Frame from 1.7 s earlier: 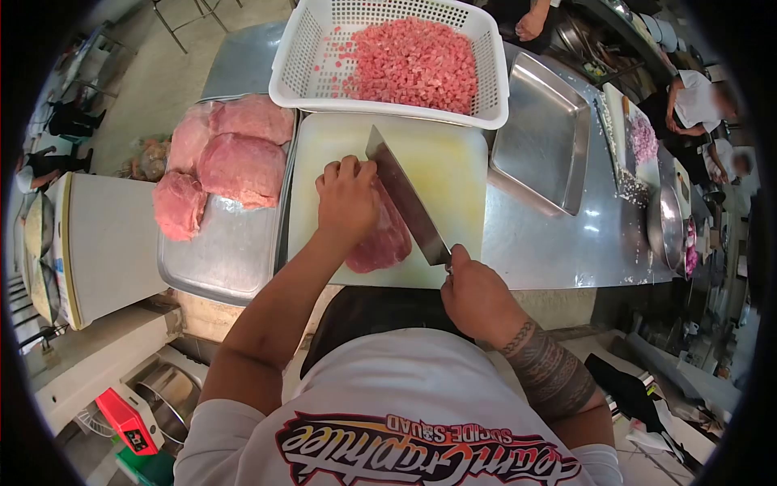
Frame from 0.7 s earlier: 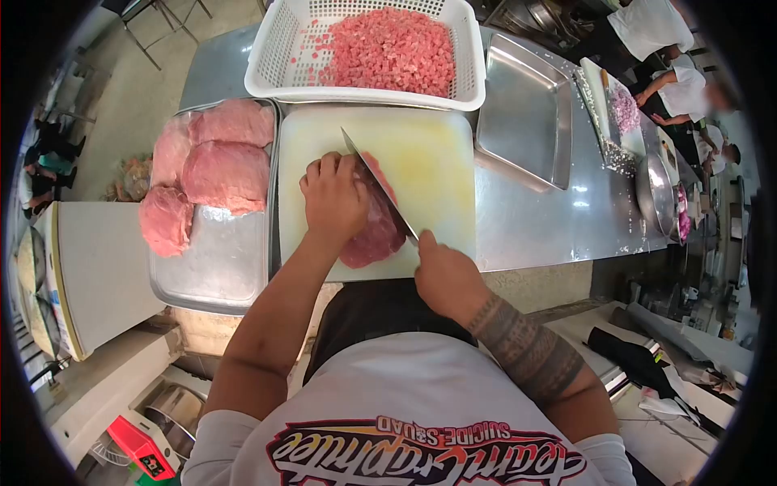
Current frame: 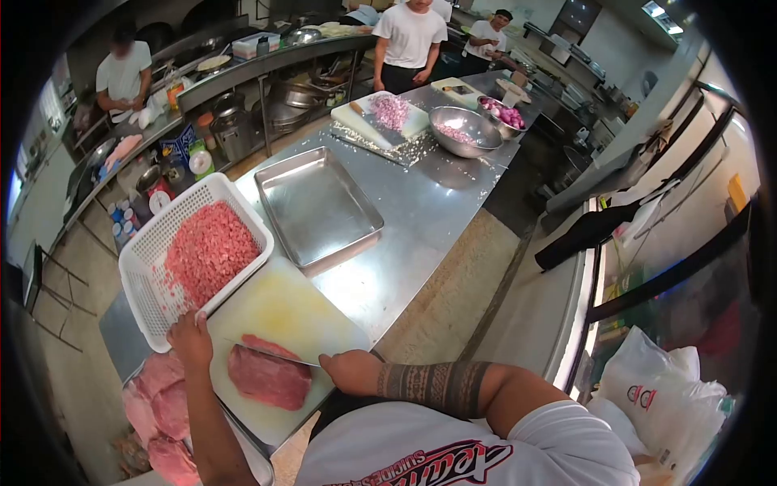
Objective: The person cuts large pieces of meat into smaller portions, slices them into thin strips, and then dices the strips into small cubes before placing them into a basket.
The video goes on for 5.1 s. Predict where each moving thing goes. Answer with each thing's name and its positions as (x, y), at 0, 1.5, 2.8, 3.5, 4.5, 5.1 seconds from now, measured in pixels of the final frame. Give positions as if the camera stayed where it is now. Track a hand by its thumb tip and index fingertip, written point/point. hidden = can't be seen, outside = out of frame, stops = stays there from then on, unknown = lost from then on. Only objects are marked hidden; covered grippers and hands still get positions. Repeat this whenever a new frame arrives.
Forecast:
large kitchen knife: (282, 356) (278, 342) (268, 343) (267, 342) (257, 354) (270, 357)
left hand: (201, 315)/(193, 312) (282, 374)/(248, 385) (203, 297)/(218, 312) (206, 306)/(213, 322) (200, 329)/(209, 342) (197, 320)/(209, 339)
right hand: (337, 374)/(333, 366) (334, 351)/(332, 340) (319, 347)/(316, 339) (312, 349)/(307, 340) (303, 358)/(298, 354) (329, 362)/(321, 354)

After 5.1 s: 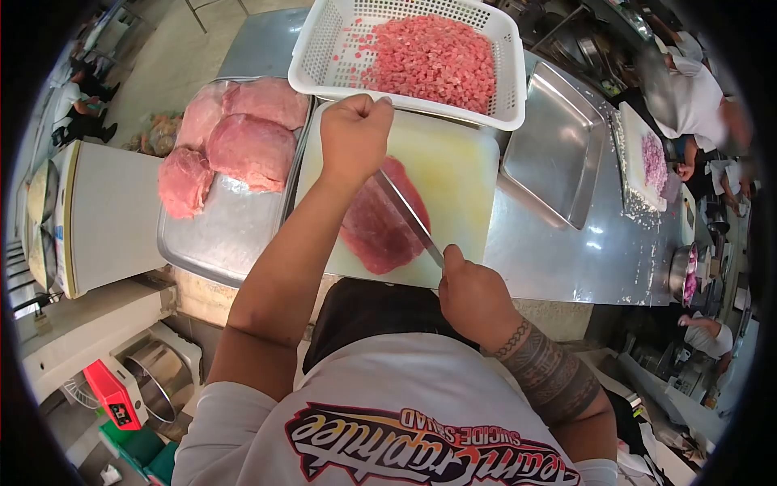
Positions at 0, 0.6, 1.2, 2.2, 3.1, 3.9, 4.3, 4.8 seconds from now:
large kitchen knife: (406, 211) (400, 205) (387, 198) (392, 209) (397, 224) (415, 201) (408, 204) (395, 192)
dark pink slab of raw meat: (384, 221) (384, 221) (384, 221) (384, 221) (379, 218) (392, 208) stops
left hand: (386, 101)/(375, 131) (372, 112)/(361, 137) (364, 112)/(354, 133) (364, 115)/(353, 138) (347, 214)/(333, 194) (355, 116)/(345, 115) (386, 93)/(379, 125) (367, 99)/(365, 122)
right hand: (448, 282)/(452, 269) (444, 272)/(444, 259) (424, 254)/(424, 244) (431, 275)/(434, 261) (441, 300)/(443, 290) (457, 276)/(461, 266) (451, 271)/(452, 256) (432, 250)/(431, 237)

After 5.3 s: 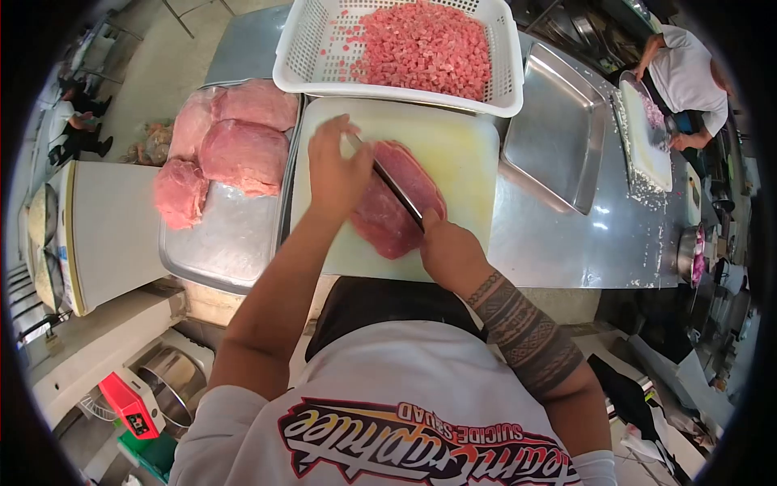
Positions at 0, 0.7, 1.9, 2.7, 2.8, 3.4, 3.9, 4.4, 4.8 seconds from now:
large kitchen knife: (392, 183) (402, 202) (422, 231) (401, 199) (397, 198) (383, 192) (384, 201) (410, 221) (408, 223)
left hand: (371, 143)/(355, 131) (388, 223)/(377, 186) (423, 181)/(425, 174) (378, 92)/(364, 126) (370, 93)/(359, 124) (354, 100)/(349, 123) (403, 178)/(403, 175) (426, 204)/(438, 209) (363, 187)/(351, 172)
right hand: (431, 238)/(432, 229) (446, 271)/(447, 256) (459, 290)/(459, 275) (449, 268)/(452, 255) (445, 268)/(447, 254) (420, 246)/(420, 239) (418, 245)/(416, 218) (431, 270)/(429, 257) (445, 279)/(444, 254)

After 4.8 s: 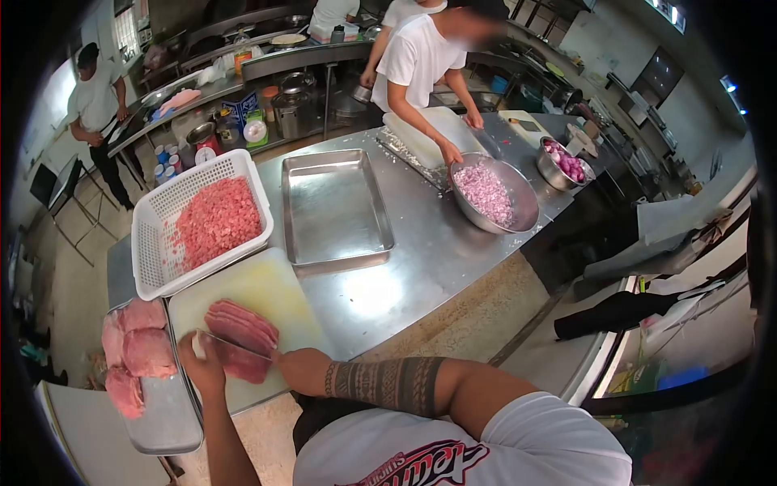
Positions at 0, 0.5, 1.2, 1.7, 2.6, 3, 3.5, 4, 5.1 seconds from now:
left hand: (205, 339)/(194, 333) (240, 372)/(200, 332) (227, 374)/(203, 339) (226, 373)/(202, 335) (231, 366)/(205, 331) (236, 357)/(189, 318) stops
right hand: (288, 371)/(281, 356) (280, 374)/(275, 360) (279, 370)/(273, 353) (278, 367)/(274, 355) (277, 357)/(274, 351) (284, 363)/(276, 349) (285, 364)/(275, 349) (281, 362)/(277, 353) (284, 370)/(286, 357)

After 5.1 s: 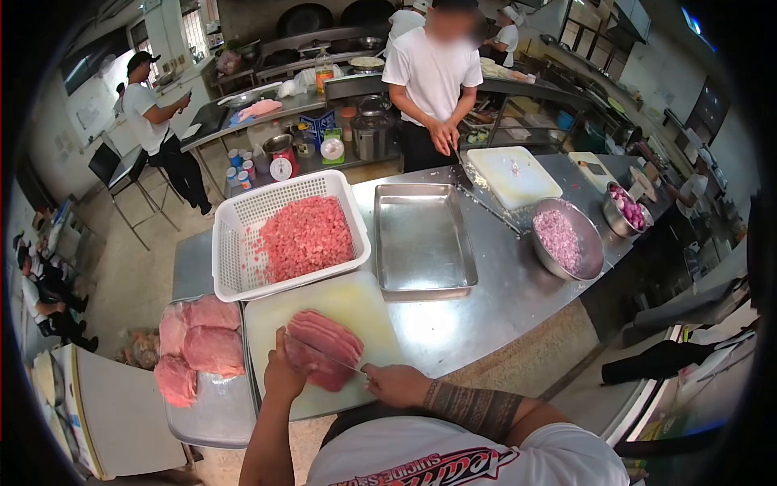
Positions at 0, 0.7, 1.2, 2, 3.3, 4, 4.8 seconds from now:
large kitchen knife: (325, 355) (324, 354) (323, 352) (322, 351) (320, 349) (319, 347) (305, 340)
right hand: (368, 388)/(371, 376) (366, 385)/(365, 372) (366, 385)/(366, 372) (372, 387)/(368, 370) (375, 379)/(371, 370) (372, 376)/(370, 367) (360, 370)/(358, 359)

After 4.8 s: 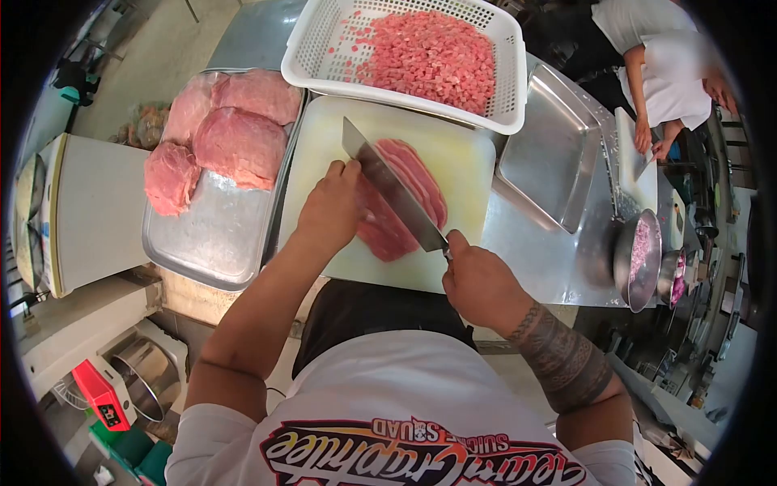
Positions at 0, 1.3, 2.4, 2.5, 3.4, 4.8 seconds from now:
large kitchen knife: (396, 190) (387, 185) (371, 182) (362, 168) (391, 200) (374, 192)
right hand: (453, 271)/(456, 253) (439, 260)/(440, 243) (414, 256)/(414, 235) (410, 251)/(409, 230) (448, 283)/(449, 265) (426, 274)/(428, 256)

